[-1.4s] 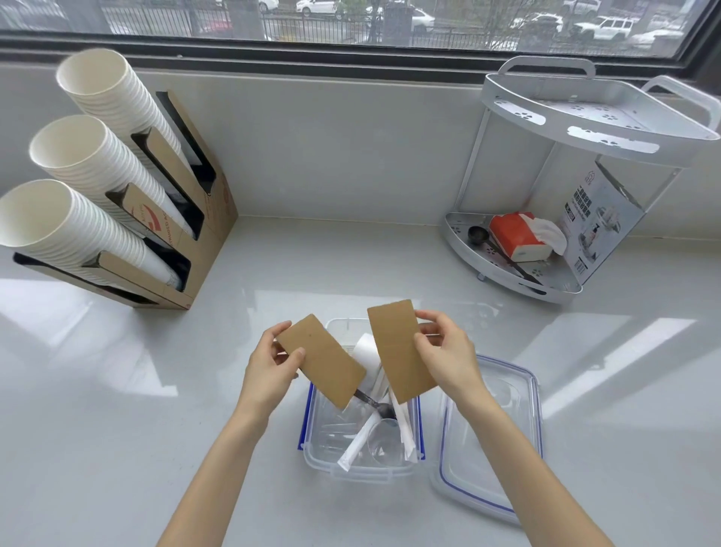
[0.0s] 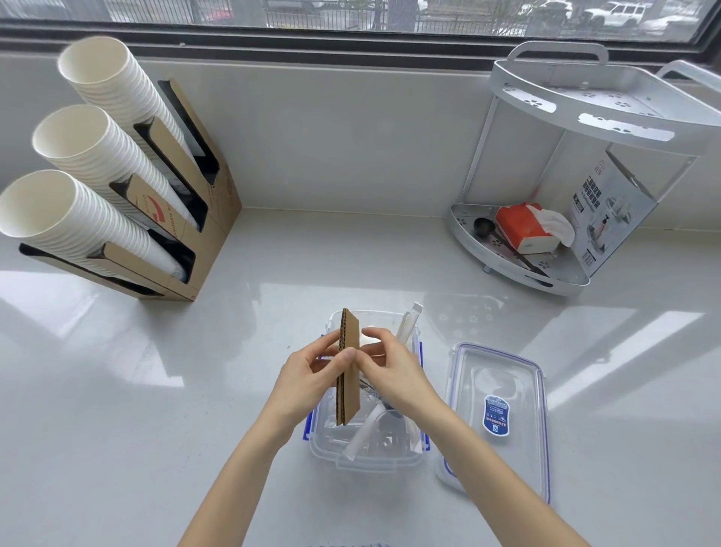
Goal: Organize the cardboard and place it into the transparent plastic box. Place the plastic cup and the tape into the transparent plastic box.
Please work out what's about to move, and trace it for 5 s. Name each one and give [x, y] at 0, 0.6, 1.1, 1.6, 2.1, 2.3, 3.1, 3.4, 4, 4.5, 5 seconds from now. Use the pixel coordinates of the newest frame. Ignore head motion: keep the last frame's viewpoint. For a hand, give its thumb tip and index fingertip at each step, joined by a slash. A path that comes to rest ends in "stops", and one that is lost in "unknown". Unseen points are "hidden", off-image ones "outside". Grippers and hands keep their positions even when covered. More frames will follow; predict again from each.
brown cardboard piece: [342, 368] [327, 382] [317, 393] [320, 390] [333, 364] [333, 364] [331, 405] [327, 416] [324, 414] stops
brown cardboard piece: [350, 368] [332, 383] [323, 395] [327, 391] [337, 361] [337, 362] [333, 404] [331, 416] [328, 414] stops
small clear plastic cup: hidden hidden hidden hidden hidden hidden hidden [355, 396] [363, 383] [354, 372] [342, 367]
small clear plastic cup: [389, 435] [389, 435] [389, 435] [389, 435] [389, 435] [389, 435] [389, 435] [389, 435] [389, 435] [393, 431] [383, 396]
black plastic spork: hidden hidden hidden [370, 384] [373, 382] [372, 383] [379, 383] [370, 407] stops
left hand: [353, 347]/[358, 327] [341, 358]/[333, 340] [325, 366]/[327, 355] [318, 364]/[323, 362] [327, 365]/[328, 356] [329, 373]/[330, 359] [336, 371]/[331, 341] [327, 369]/[332, 345] [375, 413]/[381, 352] [371, 394]/[350, 344] [364, 383]/[346, 346]
right hand: [351, 343]/[357, 324] [336, 376]/[316, 366] [324, 400]/[314, 377] [352, 428]/[344, 398] [352, 422]/[343, 381] [350, 425]/[338, 369] [348, 424]/[342, 367] [344, 408]/[343, 363] [368, 360]/[371, 353] [393, 409]/[381, 399] [388, 369]/[377, 376]

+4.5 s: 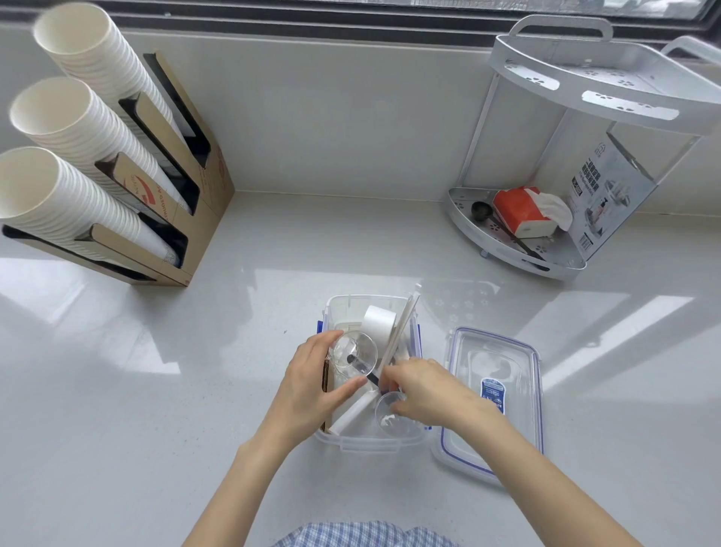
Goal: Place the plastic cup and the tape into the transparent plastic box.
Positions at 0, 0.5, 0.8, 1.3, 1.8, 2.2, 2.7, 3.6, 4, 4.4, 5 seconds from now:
small clear plastic cup: [353, 355] [341, 350] [350, 357] [342, 352] [335, 353] [330, 346] [338, 349] [316, 339] [316, 341] [347, 353] [355, 388]
small clear plastic cup: [392, 413] [384, 378] [374, 328] [342, 347] [334, 347] [329, 340] [338, 343] [316, 332] [316, 334] [346, 347] [356, 382]
small clear plastic cup: hidden hidden hidden hidden hidden [366, 354] [345, 313] [316, 324] [316, 328] [347, 340] [356, 376]
black plastic spork: [367, 373] [367, 373] [367, 373] [367, 373] [367, 373] [367, 373] [367, 373] [367, 373] [360, 410] [392, 405] [397, 408]
left hand: [370, 377]/[348, 327] [363, 366]/[345, 329] [371, 374]/[359, 337] [367, 367]/[343, 333] [350, 369]/[334, 335] [347, 360]/[330, 331] [355, 362]/[340, 336] [326, 347]/[307, 320] [325, 352]/[306, 323] [358, 363]/[338, 318] [367, 403]/[353, 382]
right hand: [391, 392]/[379, 382] [387, 352]/[376, 359] [387, 307]/[378, 309] [386, 322]/[371, 325] [366, 346]/[363, 348] [378, 326]/[374, 330] [365, 306]/[361, 308] [358, 336]/[350, 328] [367, 423]/[352, 413] [406, 418]/[373, 412] [393, 417]/[376, 401]

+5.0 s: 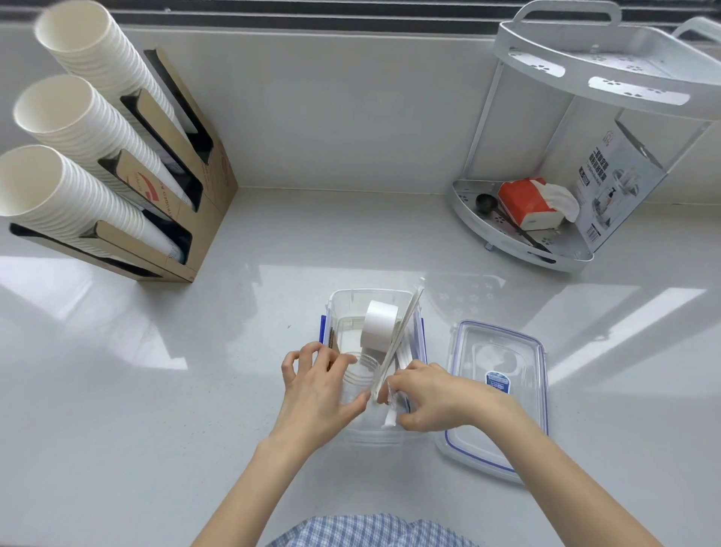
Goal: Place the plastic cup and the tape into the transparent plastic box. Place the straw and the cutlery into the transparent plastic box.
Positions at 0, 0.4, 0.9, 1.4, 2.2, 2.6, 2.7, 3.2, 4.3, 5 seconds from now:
small clear plastic cup: [358, 381] [354, 382] [355, 398] stops
small clear plastic cup: [358, 376] [354, 376] [356, 391] stops
small clear plastic cup: [358, 370] [354, 371] [357, 384] stops
white tape roll: [380, 324] [380, 324] [380, 324] [380, 324] [383, 314] [373, 316] [366, 315] [354, 315] [362, 315] [362, 315]
paper-wrapped straws: [393, 355] [393, 355] [393, 355] [393, 355] [393, 355] [393, 355] [393, 355] [393, 355] [393, 355] [411, 353]
black plastic spork: [399, 400] [399, 401] [400, 402] [388, 400] [385, 385] stops
left hand: [369, 396]/[356, 376] [361, 397]/[350, 378] [364, 392]/[348, 373] [360, 366]/[357, 348] [383, 331]/[387, 282] [372, 331]/[371, 289] [365, 331]/[362, 288] [349, 331]/[350, 293] [386, 345]/[370, 354] [418, 351]/[402, 357]
right hand: [395, 410]/[379, 394] [395, 410]/[378, 394] [397, 409]/[375, 391] [376, 413]/[363, 380] [381, 333]/[387, 284] [374, 336]/[373, 289] [369, 333]/[363, 288] [350, 339]/[352, 287] [420, 334]/[419, 316] [419, 337]/[419, 327]

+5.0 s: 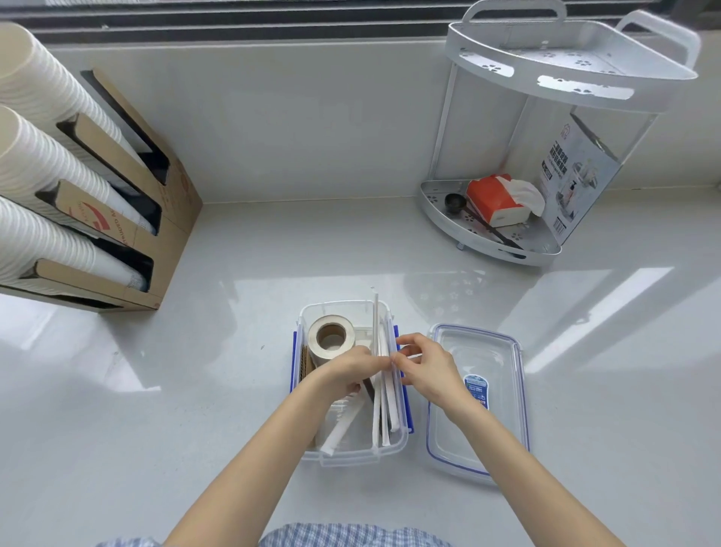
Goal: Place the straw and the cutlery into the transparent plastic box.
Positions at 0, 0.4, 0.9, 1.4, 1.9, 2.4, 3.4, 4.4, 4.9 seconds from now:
paper-wrapped straws: [380, 372] [372, 368] [325, 346] [303, 358] [298, 356] [317, 368] [352, 329] [370, 372] [357, 365]
black plastic spork: [371, 391] [381, 415] [364, 384] [354, 362] [376, 323] [374, 332] [428, 308] [391, 328] [423, 325]
white plastic spoon: hidden [382, 382] [337, 333] [319, 344] [314, 331] [352, 347] [421, 303] [379, 324] [408, 313]
left hand: [394, 362]/[379, 368] [382, 345]/[388, 358] [339, 314]/[344, 315] [317, 303]/[322, 323] [304, 301]/[314, 312] [348, 330]/[371, 331] [392, 322]/[393, 331] [394, 374]/[399, 358] [363, 328]/[373, 332]
right hand: [393, 348]/[393, 337] [390, 347]/[393, 339] [357, 349]/[351, 330] [362, 345]/[366, 331] [387, 307]/[377, 304] [346, 320]/[346, 328] [400, 288]/[399, 297] [357, 339]/[366, 337] [401, 309]/[394, 315]

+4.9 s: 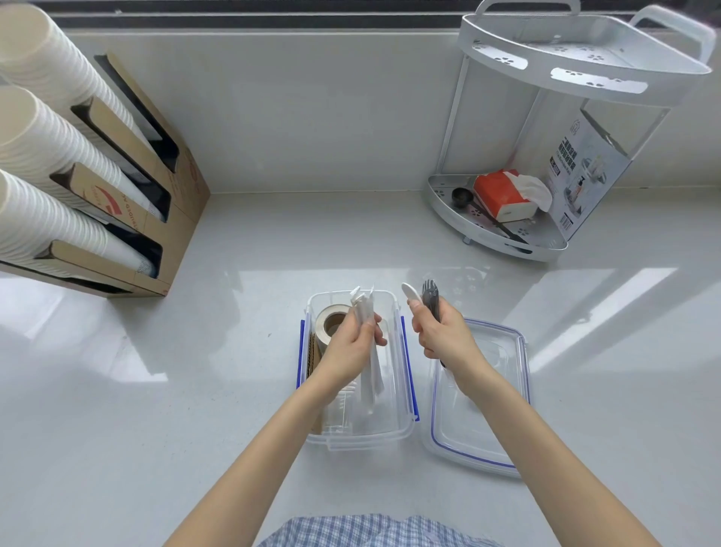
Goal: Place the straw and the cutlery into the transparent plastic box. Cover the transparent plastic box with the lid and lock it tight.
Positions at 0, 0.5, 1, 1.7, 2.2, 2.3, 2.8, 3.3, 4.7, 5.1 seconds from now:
paper-wrapped straws: [367, 350] [385, 376] [385, 379] [387, 379] stops
black plastic spork: [433, 312] [433, 324] [431, 327] [431, 331] [385, 351] [385, 358] [367, 365] [364, 384] [371, 386] [371, 386]
white plastic spoon: [416, 302] [415, 315] [413, 318] [416, 322] [369, 324] [365, 328] [372, 348] [372, 378] hidden [367, 368]
left hand: [371, 316]/[382, 320] [394, 353]/[385, 348] [389, 356]/[378, 351] [391, 348]/[380, 343] [366, 319]/[368, 310] [367, 324]/[362, 313] [366, 333]/[363, 310] [363, 354]/[361, 336] [404, 325]/[410, 312] [469, 381]/[440, 351]
right hand: [409, 298]/[402, 304] [410, 311]/[412, 326] [412, 318]/[413, 333] [420, 302]/[402, 319] [368, 330]/[359, 323] [365, 337]/[356, 328] [368, 349]/[369, 340] [378, 359]/[378, 340] [462, 326]/[449, 318] [513, 378]/[533, 365]

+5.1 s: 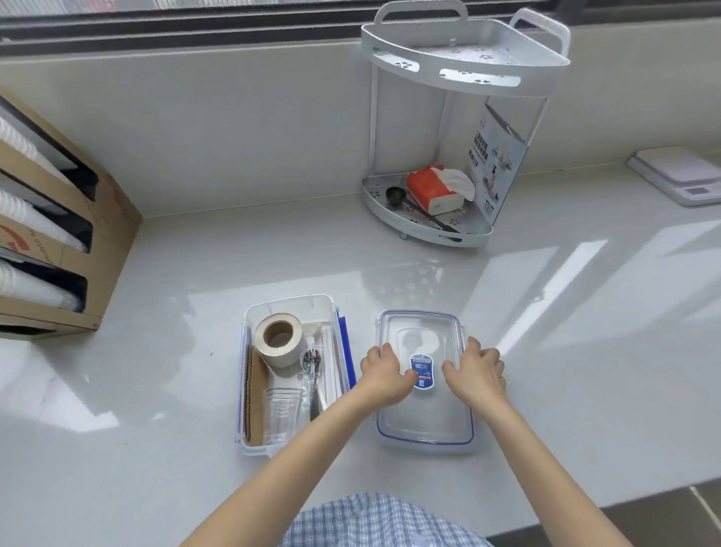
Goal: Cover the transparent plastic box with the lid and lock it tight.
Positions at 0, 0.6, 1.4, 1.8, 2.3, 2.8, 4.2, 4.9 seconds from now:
clear lid with blue trim: [422, 376] [424, 370] [331, 339] [291, 363] [290, 367] stops
left hand: [407, 370]/[382, 346] [412, 364]/[382, 336] [285, 349]/[280, 315] [252, 372]/[243, 341] [248, 377]/[241, 347] [249, 377]/[238, 348] [252, 375]/[231, 366] [250, 375]/[235, 360]
right hand: [450, 360]/[469, 346] [456, 356]/[467, 354] [369, 327]/[370, 330] [337, 344]/[340, 355] [332, 348]/[334, 333] [330, 351]/[352, 347] [330, 351]/[347, 328] [329, 350]/[348, 328]

